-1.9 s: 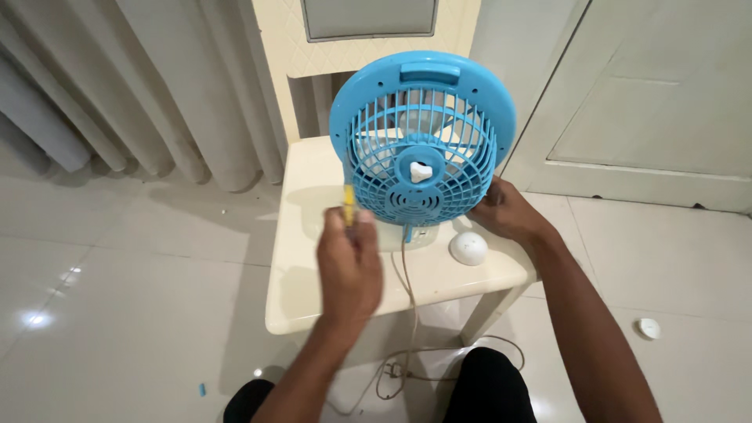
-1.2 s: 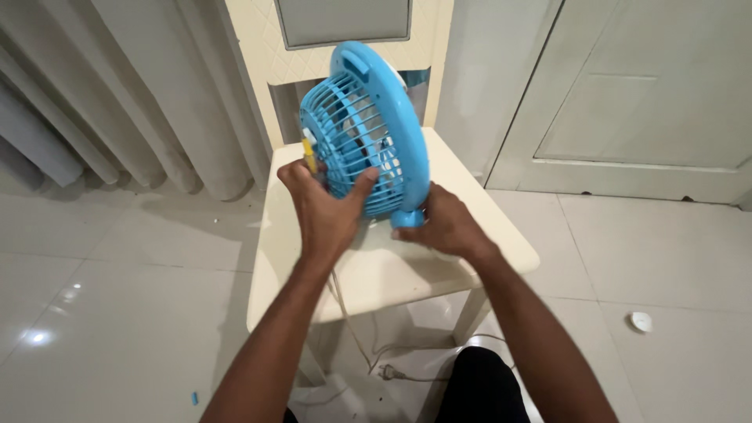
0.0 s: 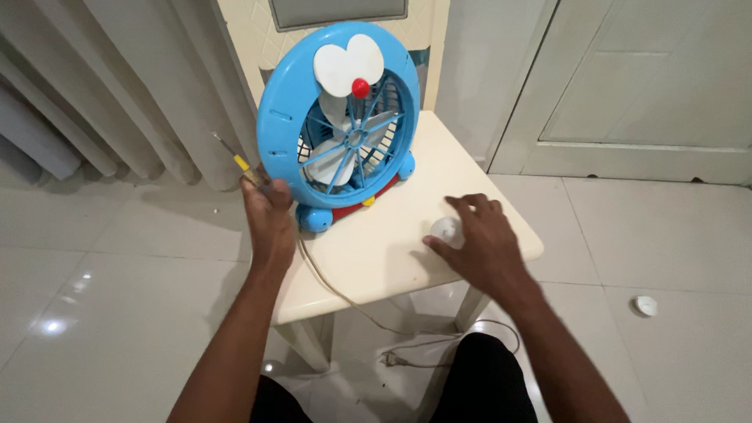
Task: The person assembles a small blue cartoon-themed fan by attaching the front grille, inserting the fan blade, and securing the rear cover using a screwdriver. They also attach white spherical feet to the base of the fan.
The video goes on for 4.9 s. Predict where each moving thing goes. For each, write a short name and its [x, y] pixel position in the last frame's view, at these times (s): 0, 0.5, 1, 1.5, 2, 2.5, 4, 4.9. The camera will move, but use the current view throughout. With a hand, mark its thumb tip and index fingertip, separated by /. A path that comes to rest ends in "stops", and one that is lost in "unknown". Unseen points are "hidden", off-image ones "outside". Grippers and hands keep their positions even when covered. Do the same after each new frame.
yellow screwdriver: [241, 163] [230, 146] [230, 149] [234, 161] [241, 164] [243, 160] [244, 160] [250, 160]
white round fan foot: [445, 231] [438, 203] [423, 185] [369, 257] [385, 235] [428, 198] [414, 173] [414, 168]
left hand: [279, 176]/[274, 163] [282, 150]/[266, 153] [279, 152]/[267, 157] [280, 155]/[267, 163] [284, 160]/[268, 166] [287, 158]/[269, 164] stops
right hand: [428, 241]/[449, 201] [432, 219]/[434, 185] [424, 204]/[432, 167] [399, 234]/[404, 201] [385, 253]/[375, 227] [421, 214]/[429, 180] [397, 183]/[423, 158] [405, 186]/[428, 151]

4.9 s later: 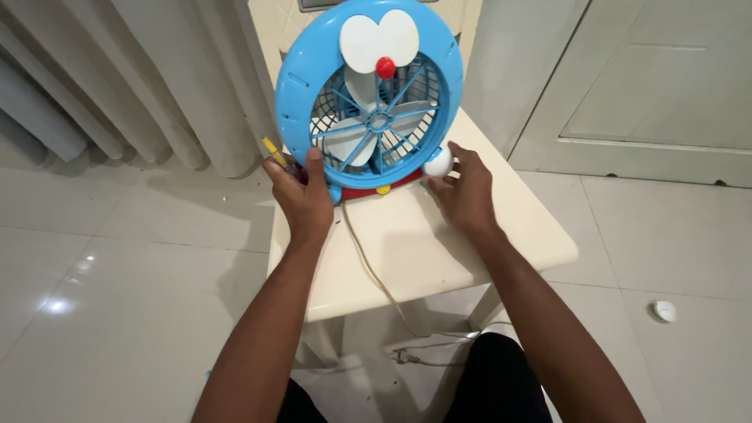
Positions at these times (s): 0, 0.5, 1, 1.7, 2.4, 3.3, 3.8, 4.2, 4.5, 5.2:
yellow screwdriver: [270, 146] [269, 145] [271, 144] [280, 145] [277, 148] [275, 169] [323, 213] [321, 200] [317, 195] [309, 189]
white round fan foot: [438, 162] [460, 169] [444, 170] [437, 152] [440, 148] [393, 198] [346, 206] [334, 207] [333, 205] [330, 197]
left hand: [314, 148]/[295, 152] [316, 147]/[296, 153] [323, 148]/[297, 152] [334, 152]/[301, 151] [331, 155]/[298, 152] [289, 177]/[283, 175] [342, 218]/[325, 209] [332, 214]/[322, 203] [333, 211]/[318, 205] [319, 207]/[308, 191]
right hand: [428, 180]/[454, 145] [456, 192]/[460, 152] [433, 190]/[452, 156] [422, 168]/[437, 143] [425, 168]/[438, 129] [378, 211]/[395, 179] [342, 229]/[344, 189] [335, 228]/[347, 185] [334, 214]/[349, 186] [337, 211]/[350, 190]

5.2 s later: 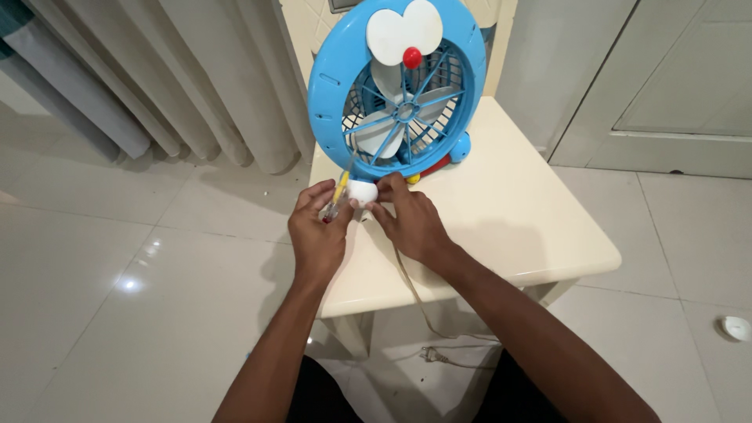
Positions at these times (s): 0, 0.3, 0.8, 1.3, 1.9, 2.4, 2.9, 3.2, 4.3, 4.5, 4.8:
yellow screwdriver: [342, 184] [347, 189] [367, 198] [350, 191] [339, 191] [348, 189] [341, 186] [347, 186] [343, 190] stops
left hand: [351, 202]/[340, 186] [358, 205]/[343, 184] [362, 213]/[357, 179] [359, 206]/[342, 191] [351, 203]/[341, 189] [357, 202]/[340, 194] [352, 191]/[339, 185] [357, 195]/[337, 177] [358, 191]/[335, 170] [357, 195]/[334, 174] [357, 198]/[333, 176]
right hand: [368, 206]/[381, 186] [370, 210]/[379, 205] [369, 211]/[381, 183] [369, 207]/[377, 185] [361, 216]/[359, 181] [358, 206]/[364, 184] [366, 202]/[377, 166] [368, 200]/[380, 167] [675, 244]/[684, 242] unknown

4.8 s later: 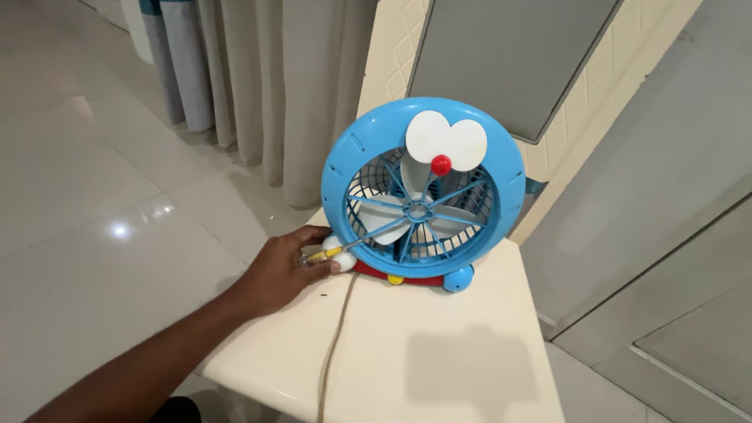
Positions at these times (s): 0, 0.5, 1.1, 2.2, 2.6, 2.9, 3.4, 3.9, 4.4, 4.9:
blue cartoon fan: [423, 192] [423, 192] [423, 192] [423, 192] [423, 194] [424, 194] [426, 194] [429, 194] [427, 194] [435, 204]
white round fan foot: hidden hidden [470, 304] [457, 297] [457, 295] [453, 296] [457, 292] [459, 287] [454, 289] [461, 307]
left hand: [340, 268]/[333, 236] [342, 266]/[337, 235] [341, 264]/[335, 232] [340, 254]/[336, 225] [341, 256]/[336, 227] [340, 256]/[337, 225] [338, 256]/[338, 227] [338, 256]/[336, 225] [335, 251]/[337, 221] [334, 258]/[339, 227]

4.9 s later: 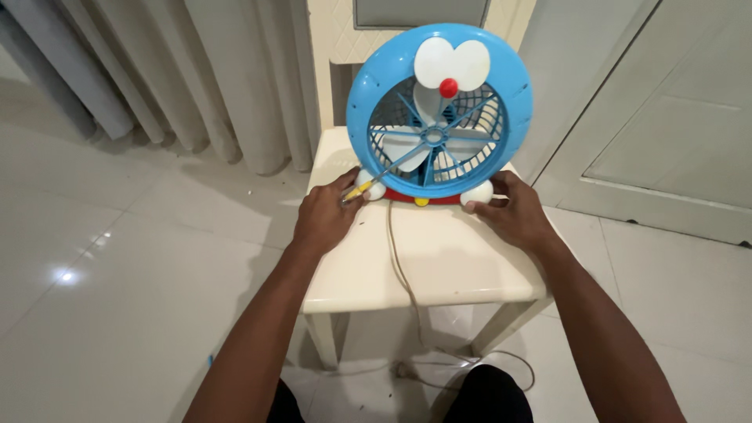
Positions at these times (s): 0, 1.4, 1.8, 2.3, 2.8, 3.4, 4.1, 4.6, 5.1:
blue cartoon fan: [438, 115] [444, 115] [441, 132] [441, 117] [441, 117] [441, 117] [441, 117] [441, 117] [446, 124]
yellow screwdriver: [362, 188] [391, 214] [392, 226] [392, 224] [391, 223] [392, 223] [393, 221] [391, 221] [350, 122]
left hand: [366, 196]/[355, 169] [375, 220]/[373, 217] [373, 230]/[375, 226] [379, 231]/[373, 215] [376, 232]/[377, 216] [376, 231]/[380, 219] [377, 229]/[379, 219] [373, 228]/[377, 217] [372, 140]/[351, 113]
right hand: [468, 204]/[484, 178] [479, 200]/[490, 174] [479, 207]/[494, 175] [473, 201]/[503, 162] [389, 421]/[386, 408] [372, 412]/[373, 410] [374, 411]/[363, 401] [372, 413]/[369, 401] [464, 333]/[456, 337]

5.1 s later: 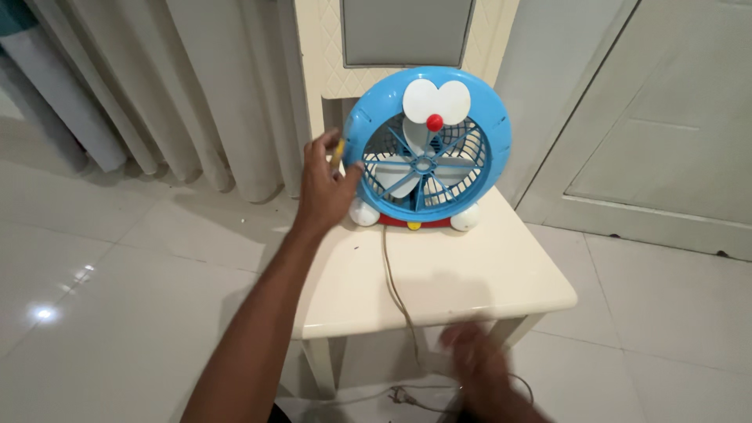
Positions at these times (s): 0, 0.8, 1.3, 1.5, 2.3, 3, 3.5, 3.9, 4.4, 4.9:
yellow screwdriver: [338, 150] [398, 223] [496, 277] [489, 279] hidden hidden hidden hidden [415, 275] [372, 246]
white round fan foot: [364, 213] [414, 248] [465, 247] [464, 244] hidden hidden hidden hidden hidden hidden
left hand: [359, 166]/[339, 142] [415, 225]/[387, 200] [480, 272]/[470, 234] [478, 274]/[472, 239] [430, 307]/[453, 263] [418, 309]/[443, 266] [405, 322]/[429, 280] [405, 322]/[429, 278] [408, 283]/[416, 246] [377, 255]/[376, 222]
right hand: [455, 345]/[448, 350] [473, 169]/[457, 172] [440, 158]/[423, 163] [438, 162]/[427, 165] [479, 266]/[471, 265] [457, 278]/[448, 280] [452, 278]/[444, 281] [449, 278]/[442, 283] [440, 250]/[425, 256] [422, 85]/[461, 74]

